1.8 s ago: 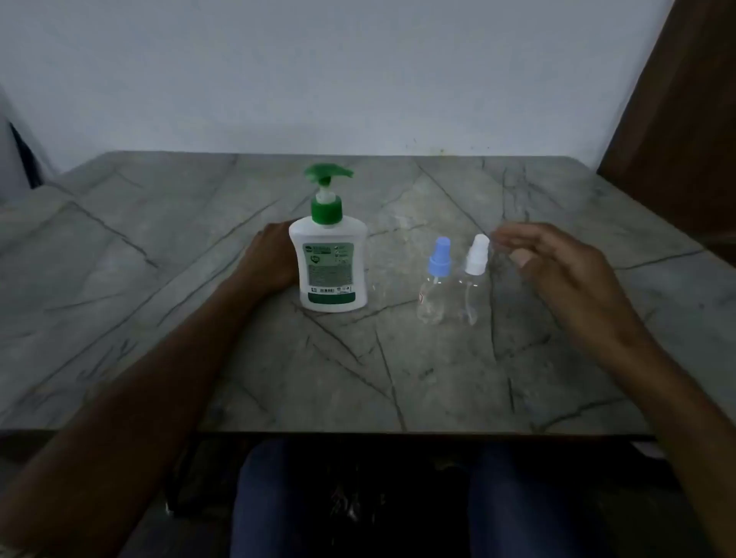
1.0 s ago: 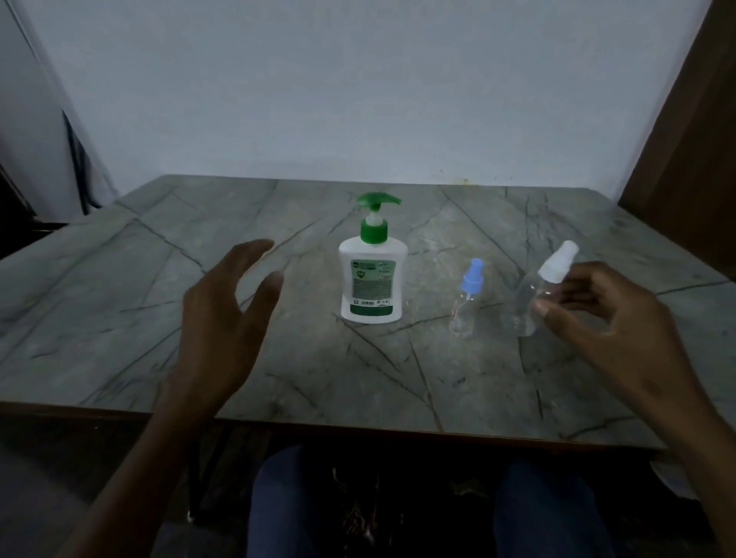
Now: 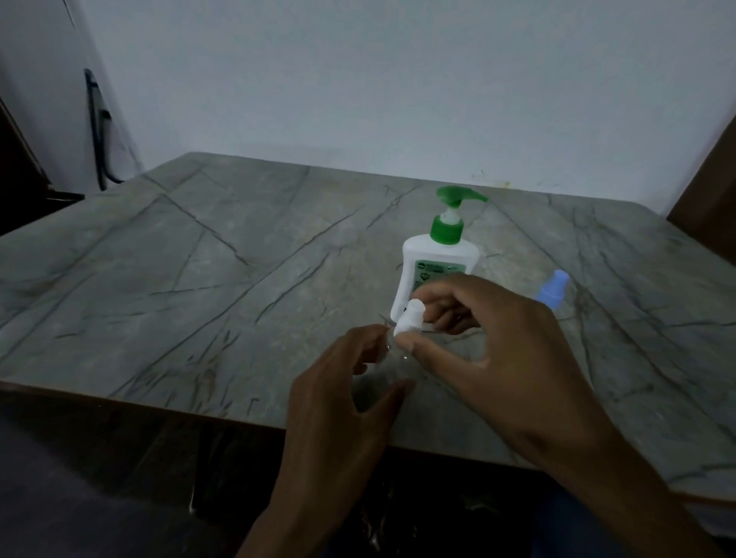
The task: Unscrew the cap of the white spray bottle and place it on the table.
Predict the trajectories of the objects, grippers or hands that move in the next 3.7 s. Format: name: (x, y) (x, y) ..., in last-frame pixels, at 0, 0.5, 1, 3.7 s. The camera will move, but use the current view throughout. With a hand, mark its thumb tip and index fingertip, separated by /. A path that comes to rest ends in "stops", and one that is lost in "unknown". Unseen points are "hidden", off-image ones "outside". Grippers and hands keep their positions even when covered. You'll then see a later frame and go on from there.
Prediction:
clear plastic spray bottle body: (389, 368) (384, 367) (387, 366) (411, 367)
left hand: (410, 379)/(395, 337) (406, 380)/(392, 335) (400, 383)/(401, 339) (426, 388)/(430, 332)
right hand: (400, 339)/(412, 303) (383, 337)/(401, 319) (388, 340)/(395, 297) (410, 320)/(400, 306)

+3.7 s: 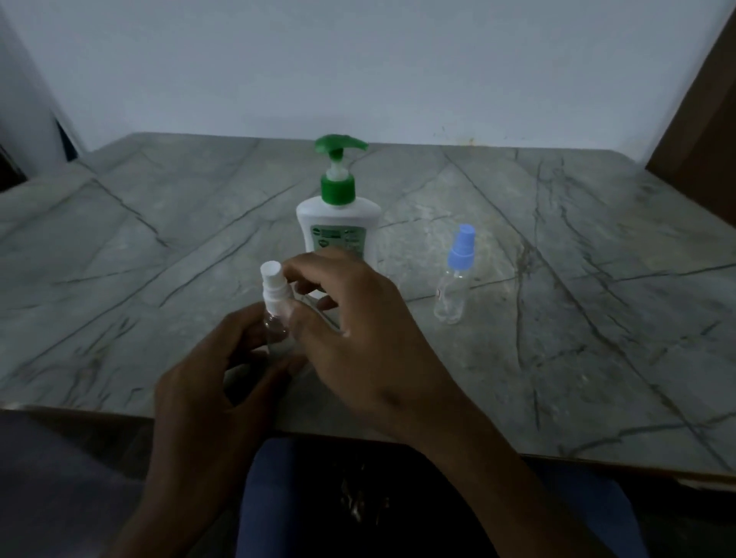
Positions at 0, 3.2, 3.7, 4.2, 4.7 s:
white spray cap with dip tube: (276, 289) (485, 278) (487, 278) (490, 274) (529, 211)
right hand: (278, 293)/(277, 278) (489, 288)/(487, 272) (486, 288)/(490, 260) (483, 287)/(490, 262) (530, 228)/(532, 202)

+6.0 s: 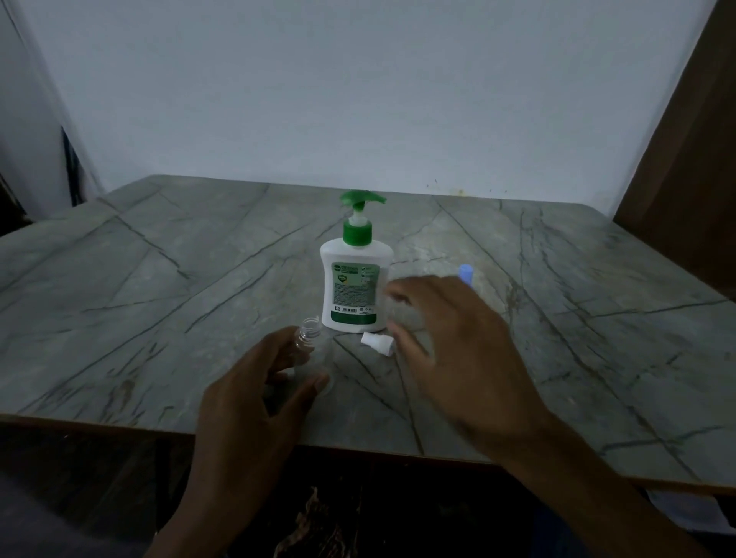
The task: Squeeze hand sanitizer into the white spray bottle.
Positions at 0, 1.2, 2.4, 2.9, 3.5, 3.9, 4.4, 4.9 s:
clear plastic spray bottle body: (308, 359) (309, 357) (311, 357) (305, 354) (290, 316) (289, 283) (299, 244) (297, 225)
white and green Dettol pump bottle: (355, 282) (352, 282) (372, 288) (360, 286) (357, 289) stops
left hand: (325, 389)/(312, 331) (326, 376)/(307, 326) (324, 374)/(305, 326) (321, 374)/(304, 329) (308, 329)/(289, 294) (303, 296)/(285, 261) (306, 254)/(291, 214) (307, 238)/(301, 190)
right hand: (390, 329)/(389, 292) (336, 193)/(340, 197) (406, 217)/(379, 197) (362, 272)/(364, 241) (358, 280)/(371, 248) (371, 262)/(374, 215) (351, 148)/(349, 166) (352, 171)/(355, 181)

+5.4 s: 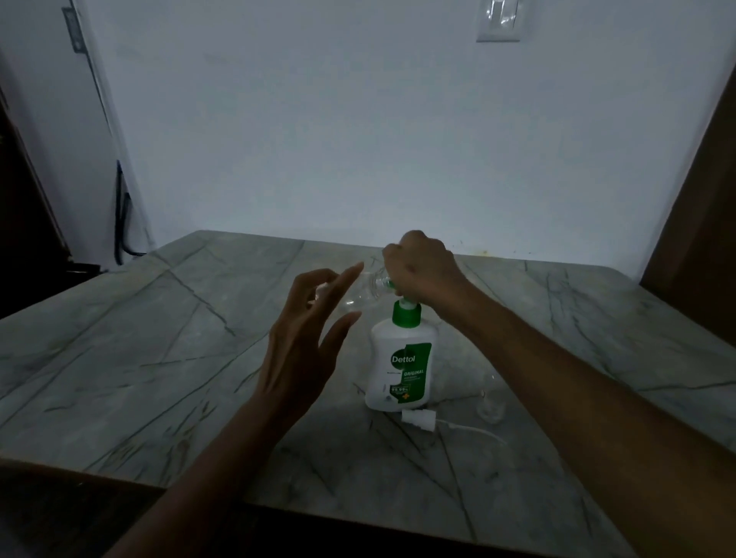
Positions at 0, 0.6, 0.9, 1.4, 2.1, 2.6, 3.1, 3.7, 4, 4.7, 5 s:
left hand: (354, 313)/(350, 265) (345, 319)/(333, 277) (343, 316)/(335, 273) (348, 322)/(338, 279) (345, 323)/(333, 278) (346, 325)/(333, 278) (348, 326)/(335, 280) (350, 325)/(335, 279) (349, 326)/(335, 280) stops
right hand: (390, 244)/(396, 265) (380, 242)/(383, 258) (383, 255)/(382, 271) (381, 251)/(382, 267) (378, 248)/(380, 260) (378, 250)/(380, 260) (379, 250)/(380, 263) (371, 244)/(374, 260) (374, 247)/(377, 265) (378, 251)/(378, 265) (376, 243)/(380, 260)

